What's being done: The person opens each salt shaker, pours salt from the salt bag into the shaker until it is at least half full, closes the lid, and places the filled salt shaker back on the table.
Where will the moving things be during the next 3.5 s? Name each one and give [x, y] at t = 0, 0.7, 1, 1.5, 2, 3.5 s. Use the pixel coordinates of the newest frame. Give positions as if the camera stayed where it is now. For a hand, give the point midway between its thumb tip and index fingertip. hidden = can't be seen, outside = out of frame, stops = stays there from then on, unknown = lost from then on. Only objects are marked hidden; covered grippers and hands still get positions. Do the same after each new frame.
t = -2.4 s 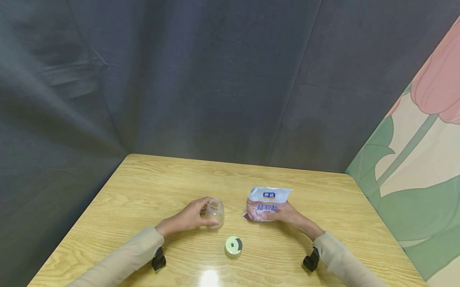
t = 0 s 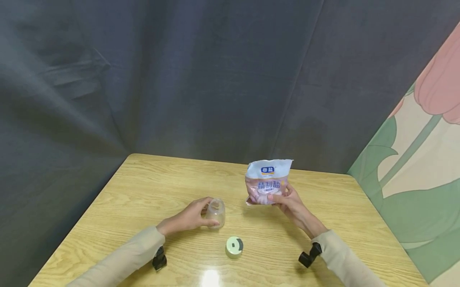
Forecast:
clear glass salt shaker: [216, 214] [216, 214] [216, 214] [217, 213] [218, 213] [233, 211]
pink and white salt bag: [267, 182] [268, 175] [275, 175] [273, 178] [270, 178] [259, 181]
left hand: [225, 213] [225, 213] [225, 213] [225, 213] [227, 213] [243, 211]
right hand: [276, 189] [281, 175] [285, 170] [287, 172] [283, 171] [280, 178]

